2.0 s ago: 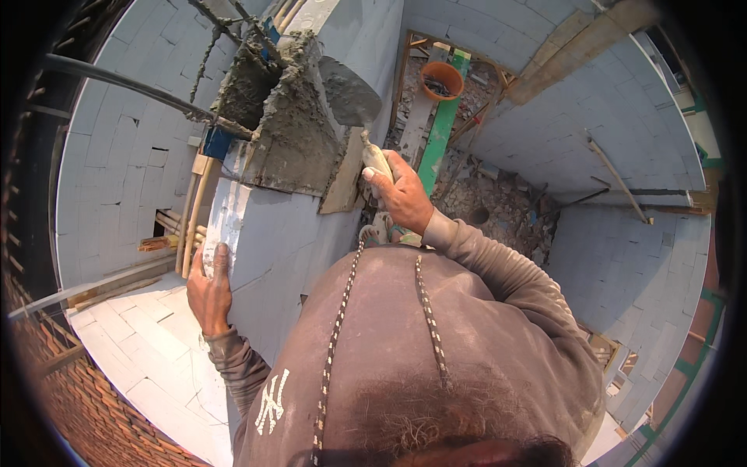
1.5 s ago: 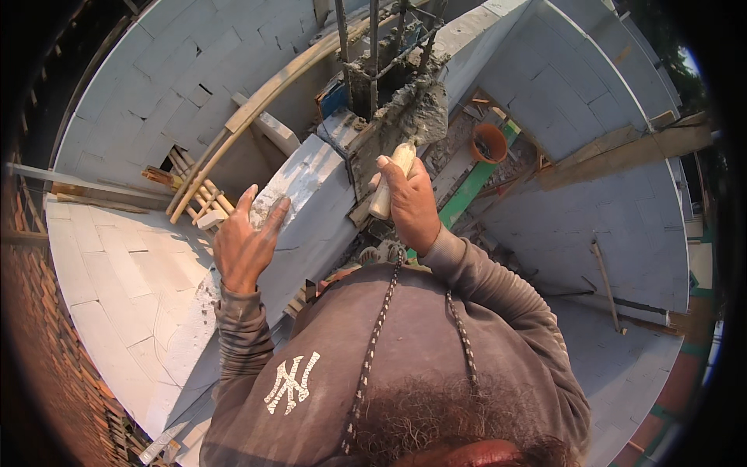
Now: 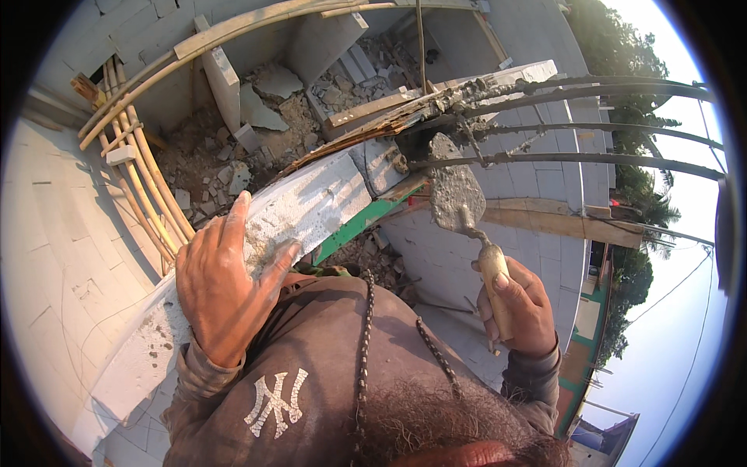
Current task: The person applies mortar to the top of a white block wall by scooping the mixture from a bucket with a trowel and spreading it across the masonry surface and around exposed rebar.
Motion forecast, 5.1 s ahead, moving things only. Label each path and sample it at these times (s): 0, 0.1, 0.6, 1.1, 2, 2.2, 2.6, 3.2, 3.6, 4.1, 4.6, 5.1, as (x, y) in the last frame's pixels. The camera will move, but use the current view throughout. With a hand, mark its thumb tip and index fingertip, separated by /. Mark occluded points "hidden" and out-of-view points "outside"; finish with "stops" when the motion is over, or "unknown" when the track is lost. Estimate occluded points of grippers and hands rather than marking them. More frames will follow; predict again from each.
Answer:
wooden-handled trowel: (469, 222) (485, 200) (485, 174) (480, 161) (526, 196) (508, 218) (521, 179) (522, 168) (515, 160) (516, 143) (531, 111) (520, 88)
left hand: (288, 250)/(241, 197) (286, 249)/(240, 197) (290, 251)/(240, 196) (293, 253)/(236, 197) (304, 273)/(247, 201) (302, 271)/(246, 201) (297, 260)/(241, 195) (296, 257)/(239, 196) (294, 250)/(234, 192) (273, 224)/(203, 188) (240, 207)/(183, 194) (237, 207)/(178, 192)
right hand: (508, 269)/(484, 269) (505, 264)/(494, 247) (510, 195)/(500, 164) (509, 200)/(501, 177) (531, 259)/(536, 240) (525, 268)/(512, 259) (541, 230)/(520, 221) (534, 218)/(513, 209) (529, 208)/(506, 199) (535, 203)/(509, 191) (541, 163)/(523, 146) (561, 139)/(543, 117)

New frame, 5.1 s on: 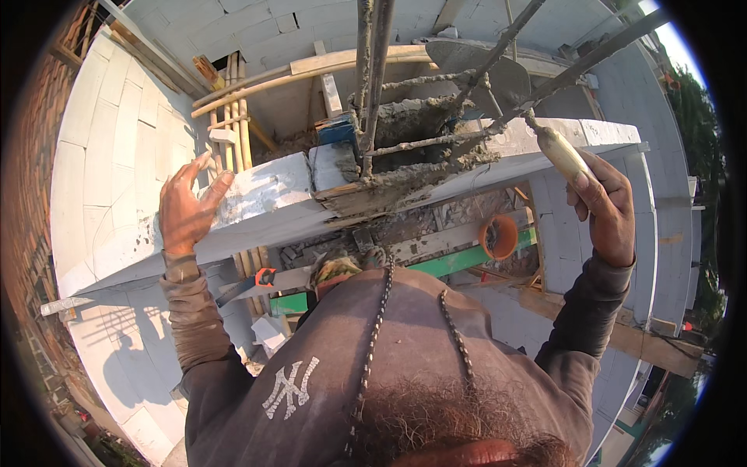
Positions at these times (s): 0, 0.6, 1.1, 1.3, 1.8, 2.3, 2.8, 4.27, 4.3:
wooden-handled trowel: (519, 105) (566, 116) (426, 257) (403, 245) (398, 229) (407, 228) (397, 228) (364, 236) (361, 236)
left hand: (229, 175)/(205, 154) (227, 172)/(207, 156) (219, 174)/(217, 172) (226, 174)/(221, 177) (229, 173)/(227, 176) (232, 177)/(228, 172) stops
right hand: (577, 171)/(563, 150) (581, 190)/(561, 158) (413, 267)/(416, 265) (394, 258)/(397, 259) (385, 238)/(389, 239) (393, 241)/(398, 243) (386, 240)/(390, 240) (346, 247)/(350, 248) (344, 248)/(348, 248)

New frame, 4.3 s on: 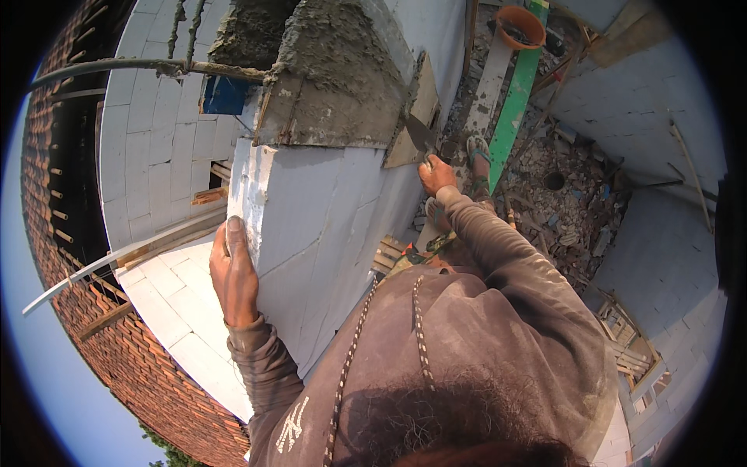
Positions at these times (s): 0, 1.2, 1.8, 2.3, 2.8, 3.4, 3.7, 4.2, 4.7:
wooden-handled trowel: (424, 142) (410, 80) (324, 88) (301, 130) (388, 59) (349, 102) (279, 138) (347, 117) (517, 183)
left hand: (231, 219)/(243, 223) (279, 221)/(236, 206) (276, 216)/(235, 204) (275, 216)/(236, 203) (277, 218)/(235, 202) (276, 218)/(235, 203) (274, 219)/(237, 206) (274, 221)/(222, 196) (427, 225)/(411, 182)
right hand: (422, 166)/(428, 163) (386, 133)/(396, 116) (297, 106)/(306, 106) (284, 148)/(285, 145) (302, 126)/(317, 100) (326, 129)/(333, 127) (251, 194)/(274, 171) (346, 183)/(363, 156) (503, 209)/(514, 201)

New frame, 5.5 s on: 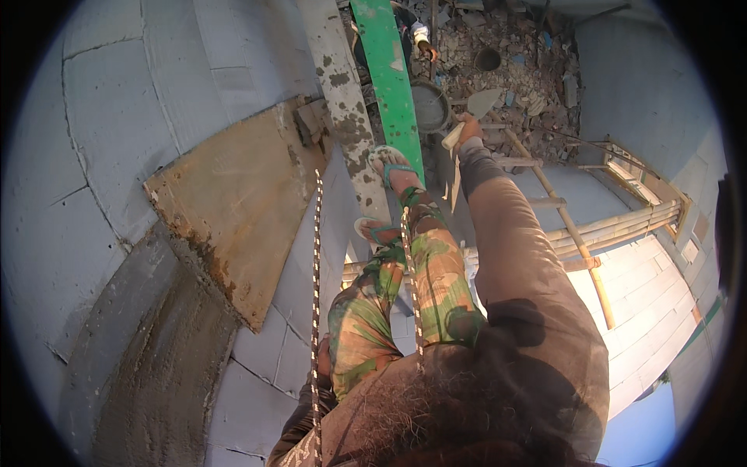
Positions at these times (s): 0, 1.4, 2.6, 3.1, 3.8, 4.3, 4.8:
wooden-handled trowel: (473, 114) hidden hidden outside hidden outside hidden
mortar-caked bucket with wire handle: (427, 107) outside outside outside outside outside outside
left hand: (321, 335)/(331, 332) (403, 418)/(326, 382) outside outside outside outside outside

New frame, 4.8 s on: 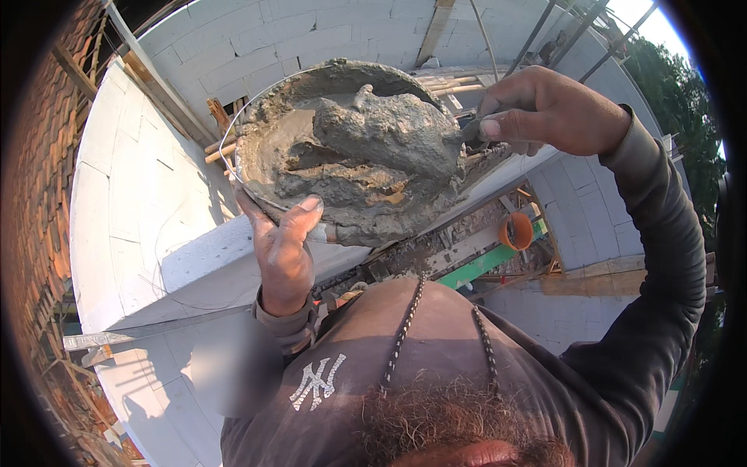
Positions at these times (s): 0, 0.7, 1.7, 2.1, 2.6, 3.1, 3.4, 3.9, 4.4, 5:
wooden-handled trowel: (438, 133) (558, 168) (455, 93) (377, 134) (406, 147) (510, 147) (585, 194) (547, 142) (527, 131) (422, 127)
mortar-caked bucket with wire handle: (348, 152) (339, 171) (339, 165) (342, 162) (344, 159) (337, 165) (335, 175) (335, 179) (352, 163) (373, 156)
left hand: (309, 218)/(314, 199) (276, 257)/(269, 242) (315, 227)/(316, 212) (328, 211)/(332, 203) (319, 220)/(327, 206) (295, 238)/(281, 228) (288, 257)/(267, 243) (275, 263)/(262, 250) (319, 230)/(326, 221) (386, 208)/(312, 118)
right hand: (488, 131)/(490, 132) (585, 160)/(593, 171) (521, 111)/(520, 95) (401, 116)/(403, 100) (443, 130)/(444, 124) (563, 150)/(559, 149) (617, 194)/(617, 193) (566, 130)/(582, 145) (576, 146)/(572, 140) (432, 126)/(438, 117)

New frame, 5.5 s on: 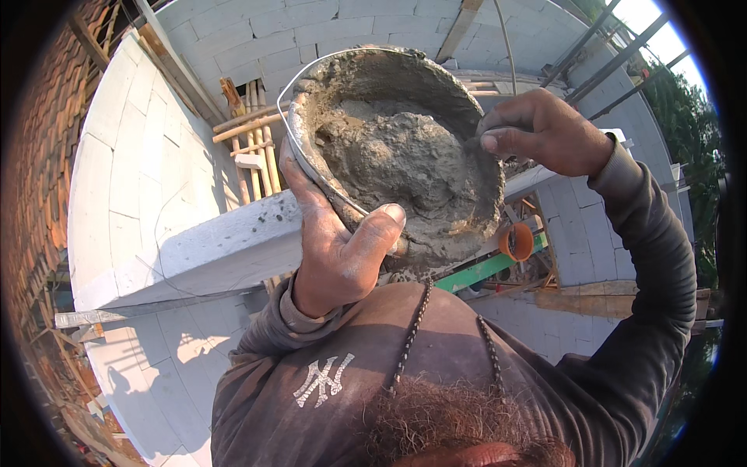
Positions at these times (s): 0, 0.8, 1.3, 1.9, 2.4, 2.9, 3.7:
wooden-handled trowel: (461, 146) (584, 193) (556, 168) (557, 155) (498, 189) (482, 146) (569, 179)
mortar-caked bucket with wire handle: (394, 158) (356, 169) (353, 177) (395, 153) (412, 151) (389, 155) (360, 171)
left hand: (389, 217)/(324, 127) (300, 244)/(286, 234) (282, 258)/(270, 247) (360, 207)/(294, 133) (401, 203)/(416, 202) (343, 225)/(319, 164) (291, 249)/(284, 237)
right hand: (488, 143)/(490, 143) (624, 198)/(621, 202) (577, 158)/(591, 172) (602, 198)/(603, 175) (509, 200)/(506, 177) (536, 167)/(532, 145) (600, 183)/(600, 184)

